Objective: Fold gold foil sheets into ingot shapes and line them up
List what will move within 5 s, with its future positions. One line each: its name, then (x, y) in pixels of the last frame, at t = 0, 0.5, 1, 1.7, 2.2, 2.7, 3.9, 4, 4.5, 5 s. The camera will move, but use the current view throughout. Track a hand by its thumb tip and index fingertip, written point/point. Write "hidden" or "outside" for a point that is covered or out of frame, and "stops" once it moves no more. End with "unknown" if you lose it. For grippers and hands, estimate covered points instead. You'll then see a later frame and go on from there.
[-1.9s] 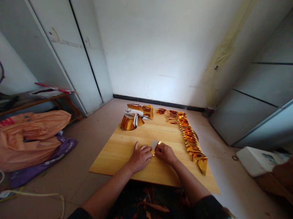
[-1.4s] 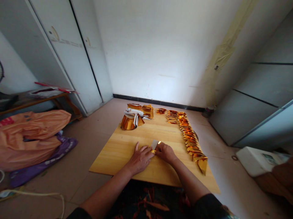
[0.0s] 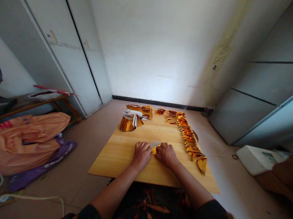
right hand: (156, 154)/(158, 152) (156, 157)/(156, 157) (156, 156)/(156, 157) (159, 157)/(158, 154) (157, 154)/(158, 156) (157, 156)/(156, 153) (159, 152)/(158, 154) (158, 152)/(158, 154) (158, 149)/(158, 151) (158, 148)/(159, 150)

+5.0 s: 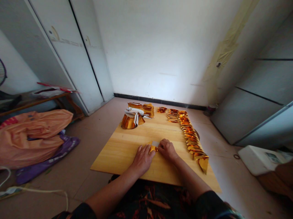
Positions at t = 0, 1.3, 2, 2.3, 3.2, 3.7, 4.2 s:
left hand: (150, 155)/(153, 152) (152, 157)/(156, 153) (146, 149)/(147, 149) (146, 149)/(148, 149) (147, 152)/(150, 144) (146, 153)/(150, 147) (147, 153)/(149, 152)
right hand: (160, 146)/(160, 148) (160, 148)/(159, 146) (153, 157)/(151, 155) (153, 156)/(151, 152) (151, 151)/(150, 152) stops

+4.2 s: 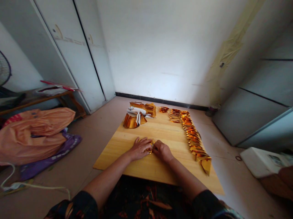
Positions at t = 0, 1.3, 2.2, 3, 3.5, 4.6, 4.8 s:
left hand: (149, 153)/(151, 151) (149, 153)/(151, 151) (149, 153)/(151, 152) (147, 147)/(153, 145) (151, 147)/(151, 147) (147, 145)/(151, 144) (147, 144)/(150, 145)
right hand: (153, 149)/(154, 150) (151, 149)/(153, 149) (159, 149)/(156, 147) (154, 153)/(152, 152) (158, 147)/(160, 149) stops

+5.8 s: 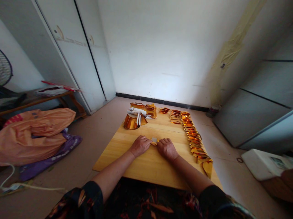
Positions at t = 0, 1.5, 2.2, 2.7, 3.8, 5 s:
right hand: (158, 145)/(159, 146) (158, 140)/(160, 140) stops

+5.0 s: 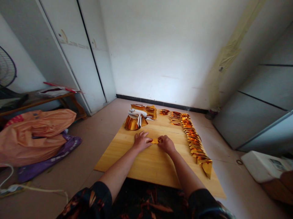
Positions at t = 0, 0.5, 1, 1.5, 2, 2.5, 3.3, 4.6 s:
left hand: (152, 144)/(152, 140) (151, 143)/(152, 140) (150, 142)/(152, 140) (148, 141)/(151, 140) (149, 143)/(151, 140) (150, 141)/(151, 133) (152, 141)/(149, 129) (149, 138)/(147, 131)
right hand: (160, 143)/(159, 141) (158, 143)/(158, 142) (155, 143)/(153, 143) (158, 143)/(155, 141) (158, 142)/(155, 141) (157, 141)/(157, 143) stops

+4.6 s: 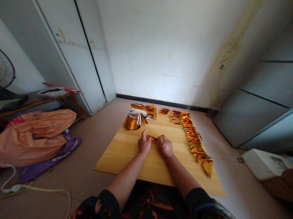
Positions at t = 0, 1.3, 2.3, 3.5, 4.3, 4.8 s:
gold foil sheet: (153, 138) (163, 132) (164, 116) (163, 114) stops
left hand: (149, 137)/(147, 130) (157, 134)/(152, 126) (153, 141)/(154, 132) (153, 143)/(155, 136) (141, 132)/(138, 128) (138, 127)/(138, 125)
right hand: (158, 139)/(158, 142) (170, 136)/(169, 133) (168, 116)/(168, 119) (166, 115)/(166, 116) (158, 138)/(157, 141) (157, 149)/(156, 152)

